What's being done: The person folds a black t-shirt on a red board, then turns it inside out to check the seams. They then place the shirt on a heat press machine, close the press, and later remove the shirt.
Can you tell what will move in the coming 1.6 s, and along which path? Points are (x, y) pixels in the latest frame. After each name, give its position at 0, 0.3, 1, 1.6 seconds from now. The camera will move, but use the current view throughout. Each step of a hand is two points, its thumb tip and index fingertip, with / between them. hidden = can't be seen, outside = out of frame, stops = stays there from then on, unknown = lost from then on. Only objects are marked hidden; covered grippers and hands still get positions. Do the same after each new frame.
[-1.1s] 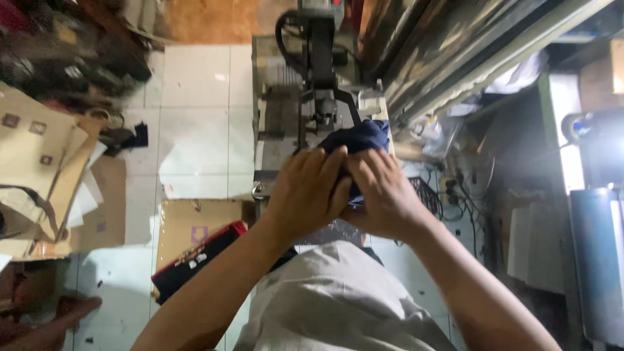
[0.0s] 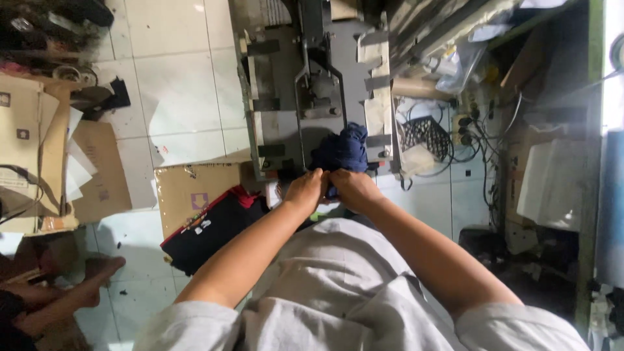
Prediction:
left hand: (323, 173)/(322, 181) (323, 178)/(322, 182) (323, 181)/(320, 178) (328, 195)/(321, 175)

